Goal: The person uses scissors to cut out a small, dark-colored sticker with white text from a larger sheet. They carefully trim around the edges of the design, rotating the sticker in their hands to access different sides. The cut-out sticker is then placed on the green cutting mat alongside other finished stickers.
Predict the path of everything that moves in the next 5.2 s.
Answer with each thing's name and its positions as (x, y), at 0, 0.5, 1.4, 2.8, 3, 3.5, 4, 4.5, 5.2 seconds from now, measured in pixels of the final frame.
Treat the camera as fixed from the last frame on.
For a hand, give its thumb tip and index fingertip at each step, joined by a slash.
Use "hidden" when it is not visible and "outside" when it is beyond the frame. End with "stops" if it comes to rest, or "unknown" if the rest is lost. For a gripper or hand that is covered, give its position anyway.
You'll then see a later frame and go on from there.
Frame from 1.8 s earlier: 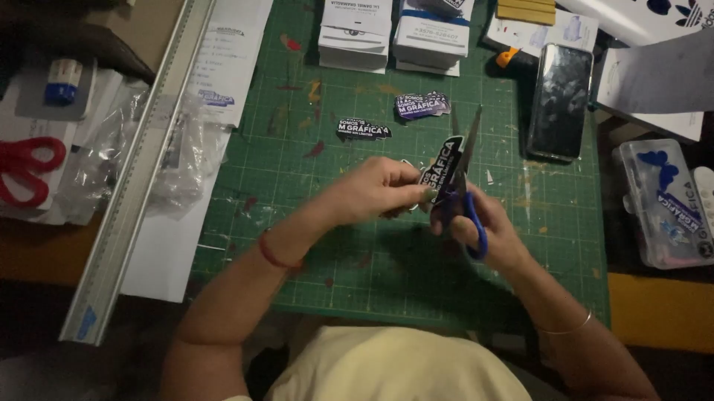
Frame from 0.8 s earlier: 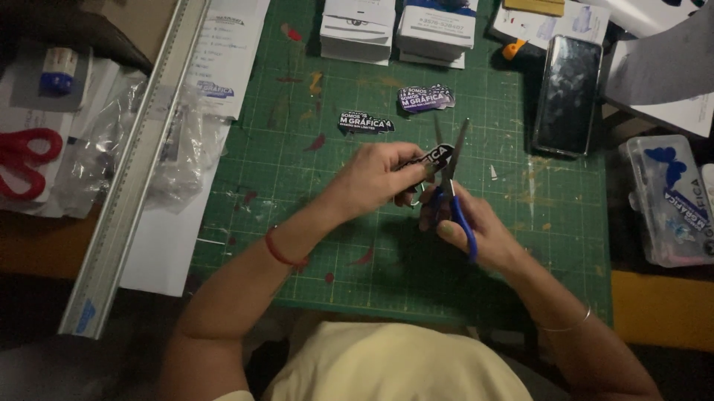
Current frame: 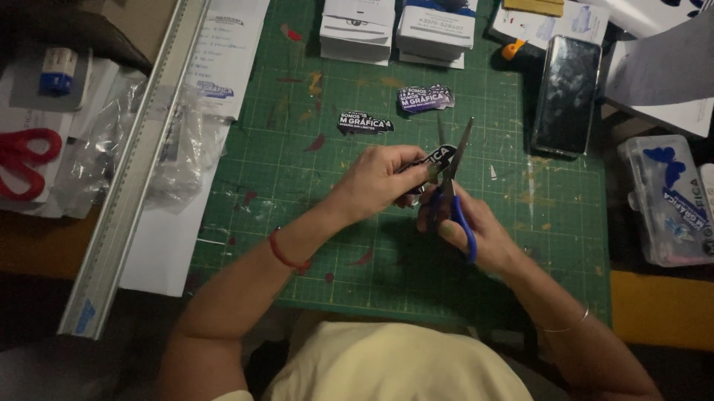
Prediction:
blue-handled scissors: (448, 187) (439, 190) (454, 191) (460, 181) (460, 178) (440, 195) stops
black sticker with white text: (431, 168) (413, 171) (434, 189) (429, 190) (420, 175) stops
left hand: (429, 167)/(434, 176) (413, 174)/(412, 184) (442, 186)/(427, 208) (435, 190)/(417, 211) (420, 175)/(433, 169) (415, 170)/(423, 179) (416, 176)/(431, 174) (421, 174)/(434, 182) (419, 175)/(423, 191)
right hand: (432, 229)/(419, 206) (434, 236)/(421, 214) (440, 237)/(423, 210) (445, 221)/(428, 199) (447, 215)/(433, 198) (428, 239)/(426, 217) (426, 239)/(421, 216) (428, 240)/(420, 215) (431, 239)/(425, 220)

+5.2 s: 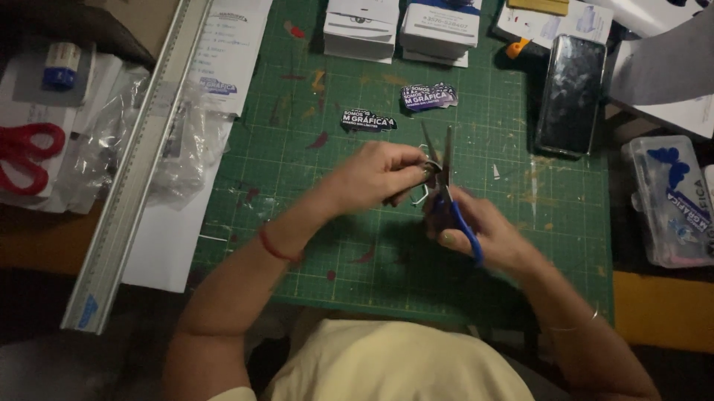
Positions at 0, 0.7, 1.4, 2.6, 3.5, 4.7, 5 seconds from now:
black sticker with white text: (419, 175) (408, 180) (409, 174) (420, 155) (419, 156) (438, 139) (440, 143)
left hand: (423, 173)/(426, 189) (414, 181)/(418, 195) (418, 170)/(425, 178) (437, 166)/(425, 192) (430, 177)/(408, 198) (435, 156)/(422, 175) (439, 156)/(424, 177)
right hand: (434, 238)/(428, 219) (437, 250)/(436, 234) (439, 238)/(434, 220) (434, 241)/(427, 216) (439, 241)/(430, 217) (435, 236)/(426, 212) (441, 236)/(423, 207)

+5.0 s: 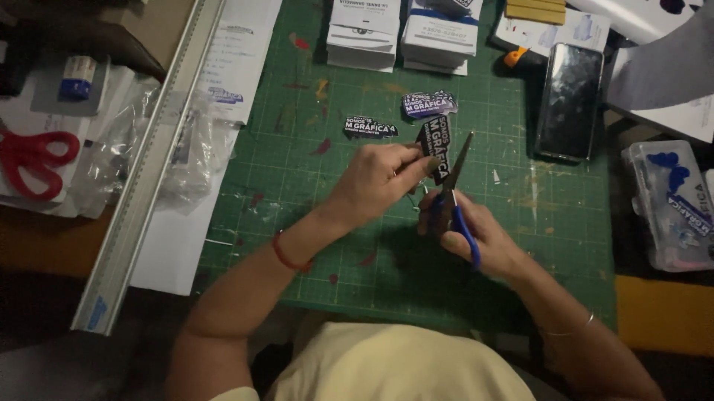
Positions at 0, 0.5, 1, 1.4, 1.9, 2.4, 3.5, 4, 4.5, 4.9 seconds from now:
black sticker with white text: (436, 148) (435, 150) (435, 154) (435, 157) (439, 157) (439, 159) (440, 165) (441, 165) (441, 170) (443, 171)
left hand: (435, 161)/(422, 182) (436, 162)/(420, 182) (433, 165)/(413, 187) (429, 169)/(407, 189) (437, 172)/(416, 194) (435, 174)/(413, 200) (434, 178)/(418, 200) (440, 182)/(417, 205) (439, 184)/(416, 206) (441, 188)/(424, 206)
right hand: (439, 239)/(422, 211) (438, 243)/(423, 216) (438, 248)/(427, 224) (438, 246)/(427, 224) (440, 243)/(429, 227) (444, 248)/(436, 232) (443, 249)/(428, 224) stops

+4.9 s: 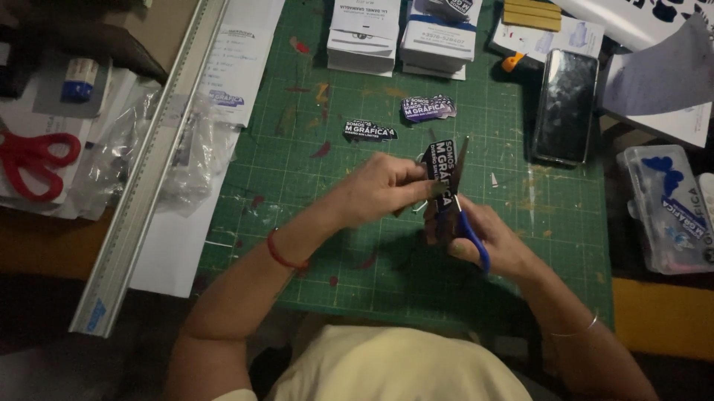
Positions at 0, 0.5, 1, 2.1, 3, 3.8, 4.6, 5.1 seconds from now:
black sticker with white text: (442, 175) (444, 175) (449, 179) (439, 189) (452, 188) (437, 195) (433, 202) (433, 206)
left hand: (439, 191)/(423, 209) (436, 175)/(422, 198) (443, 178)/(434, 196) (433, 189)/(412, 209) (442, 187)/(427, 209) (432, 193)/(419, 212) (422, 200)/(417, 214) (425, 201)/(416, 218)
right hand: (442, 250)/(432, 229) (445, 249)/(434, 227) (453, 251)/(444, 237) (450, 257)/(437, 238) (448, 244)/(440, 241) (448, 256)/(436, 235) (442, 257)/(431, 231) (436, 259)/(427, 234)

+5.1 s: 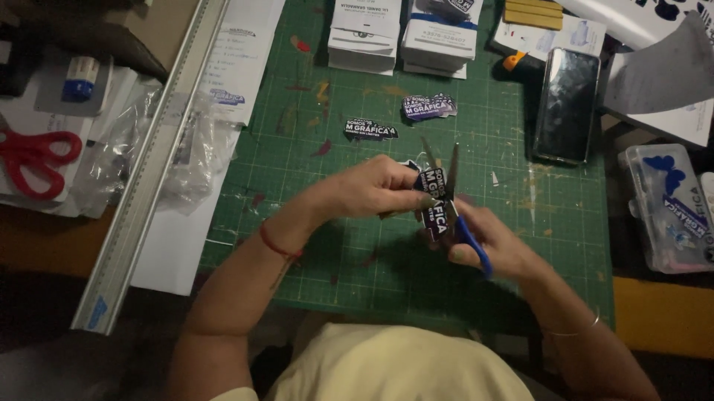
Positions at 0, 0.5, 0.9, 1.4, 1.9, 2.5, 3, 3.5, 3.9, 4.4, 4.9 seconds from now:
blue-handled scissors: (451, 206) (450, 205) (450, 202) (458, 191) (452, 196) (450, 198) (455, 198) (454, 196) (451, 201) (450, 203) (447, 209)
black sticker with white text: (434, 204) (433, 206) (434, 205) (447, 196) (438, 201) (432, 204) (438, 206) (438, 207) (426, 213) (426, 214) (420, 215)
left hand: (426, 199)/(416, 216) (423, 202)/(409, 216) (424, 200)/(414, 213) (438, 187)/(441, 188) (438, 181)/(435, 193) (435, 187)/(434, 199) (443, 188)/(443, 198) (441, 188)/(442, 199) (432, 193)/(428, 204) (432, 195)/(431, 208) (427, 198)/(424, 212)
right hand: (437, 257)/(427, 233) (434, 255)/(423, 229) (437, 250)/(426, 226) (432, 240)/(428, 213) (436, 249)/(426, 217) (436, 249)/(431, 229) (439, 253)/(432, 229) (441, 247)/(436, 230) (443, 249)/(432, 228) (447, 252)/(430, 233) (448, 259)/(436, 239)

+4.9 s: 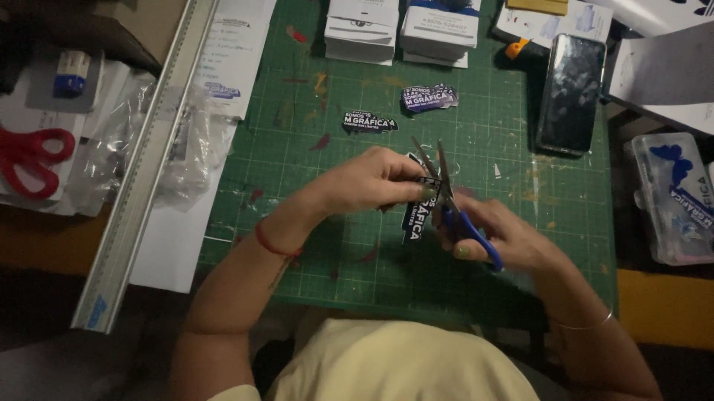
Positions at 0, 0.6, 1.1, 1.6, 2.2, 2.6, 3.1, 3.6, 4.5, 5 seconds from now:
blue-handled scissors: (448, 203) (447, 203) (485, 181) (483, 179) (475, 190) (475, 189) (487, 178) (492, 178) (497, 155) (497, 155)
black sticker with white text: (419, 211) (417, 213) (381, 113) (373, 128) stops
black sticker with white text and white border: (402, 164) (402, 164) (402, 164) (402, 164) (404, 180) (415, 176) (423, 161) (459, 182) (467, 190) (467, 194)
left hand: (428, 192)/(425, 206) (423, 196)/(425, 207) (375, 112)/(383, 99) (376, 128)/(366, 101) (401, 182)/(403, 162) (411, 176)/(410, 175) (415, 174)/(415, 162) (428, 182)/(436, 177) (439, 179)/(448, 164) (444, 177)/(451, 162)
right hand: (450, 254)/(437, 233) (451, 252)/(439, 234) (489, 230)/(459, 210) (485, 226)/(459, 207) (466, 235)/(450, 216) (470, 231)/(453, 221) (475, 220)/(457, 204) (460, 195)/(473, 152) (471, 187)/(478, 156) (466, 190)/(476, 156)

